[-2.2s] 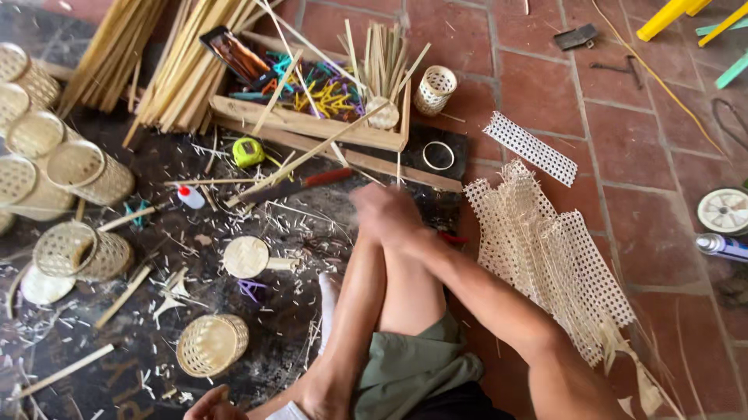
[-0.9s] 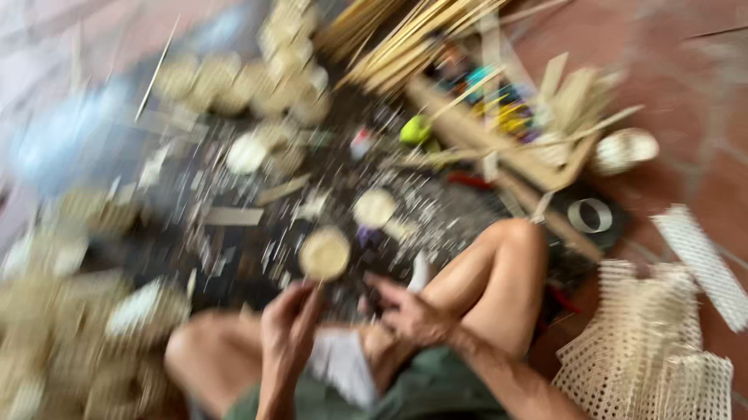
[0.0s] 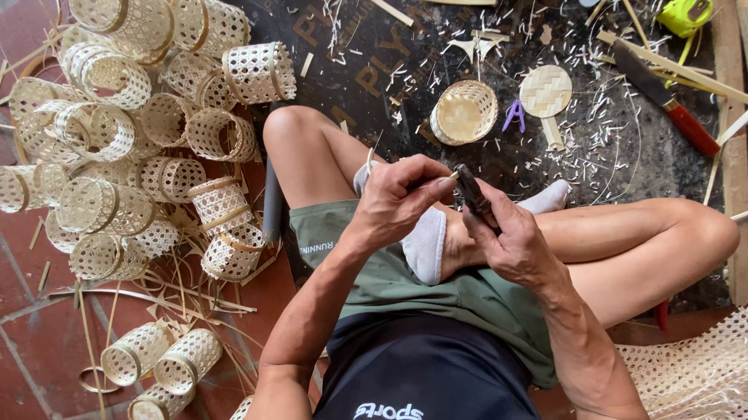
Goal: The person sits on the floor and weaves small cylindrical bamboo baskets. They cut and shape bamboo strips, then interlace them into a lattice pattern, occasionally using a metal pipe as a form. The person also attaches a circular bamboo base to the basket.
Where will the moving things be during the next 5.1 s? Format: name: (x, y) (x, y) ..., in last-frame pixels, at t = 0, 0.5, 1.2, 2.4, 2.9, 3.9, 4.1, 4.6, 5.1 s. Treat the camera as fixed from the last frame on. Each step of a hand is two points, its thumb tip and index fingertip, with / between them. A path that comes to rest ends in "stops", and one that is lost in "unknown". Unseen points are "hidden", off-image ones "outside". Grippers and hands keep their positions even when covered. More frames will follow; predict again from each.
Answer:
thin bamboo strip: (397, 173) (400, 178) (376, 172) (362, 176) (388, 171) (352, 154) (406, 169) (478, 170) (477, 135)
dark cutting pliers: (475, 197) (452, 208) (454, 225) (463, 184) (464, 210) hidden hidden (624, 166) (624, 166)
left hand: (448, 180)/(449, 175) (427, 194)/(426, 197) (422, 207)/(416, 196) (433, 177)/(437, 164) (436, 192)/(435, 188) (338, 171)/(348, 161) (288, 157)/(301, 153) (363, 149)/(374, 144) (434, 174)/(435, 171)
right hand: (468, 217)/(471, 177) (451, 235)/(440, 209) (453, 243)/(452, 221) (466, 207)/(478, 162) (453, 229)/(455, 193) (549, 168)/(557, 133) (603, 150)/(625, 122) (586, 179)/(573, 155) (475, 188)/(473, 179)

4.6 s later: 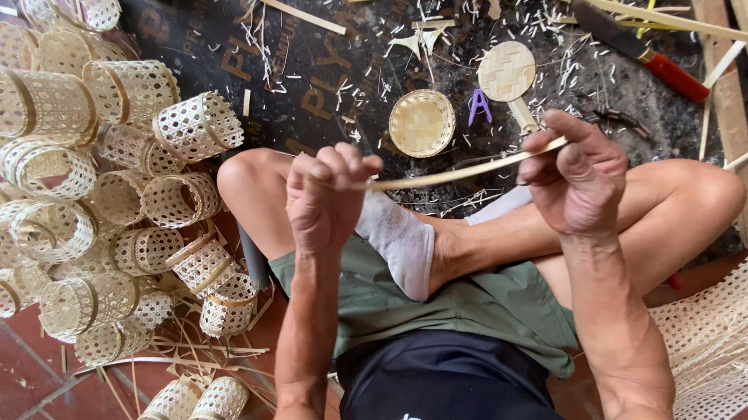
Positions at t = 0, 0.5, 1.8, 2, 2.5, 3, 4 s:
small woven bamboo basket: (422, 123) (422, 123) (405, 125) (404, 126) (413, 114) (434, 125) (440, 123)
thin bamboo strip: (450, 176) (445, 126) hidden hidden hidden hidden hidden
left hand: (321, 186)/(330, 179) (410, 176)/(410, 173) (374, 181)/(365, 168) (375, 172)/(372, 168) (409, 166)/(400, 113) (426, 178)/(421, 123) (430, 156)/(424, 108)
right hand: (570, 155)/(553, 130) (454, 186)/(451, 177) (423, 160)/(422, 157) (424, 159)/(423, 158) (432, 148)/(428, 145) (436, 177)/(441, 173) (446, 145)/(438, 143)

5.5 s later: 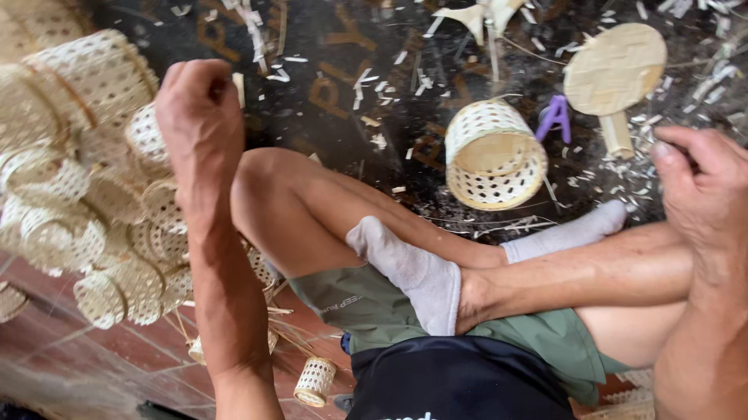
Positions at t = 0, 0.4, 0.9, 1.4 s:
grey pipe: (265, 258) (265, 258) (287, 262) (540, 334)
left hand: (227, 88)/(228, 81) (265, 100)/(256, 91) (269, 195)/(258, 196) (454, 326)/(452, 261)
right hand: (660, 151)/(663, 142) (660, 136)/(661, 128) (669, 118)/(670, 108) outside/(568, 298)

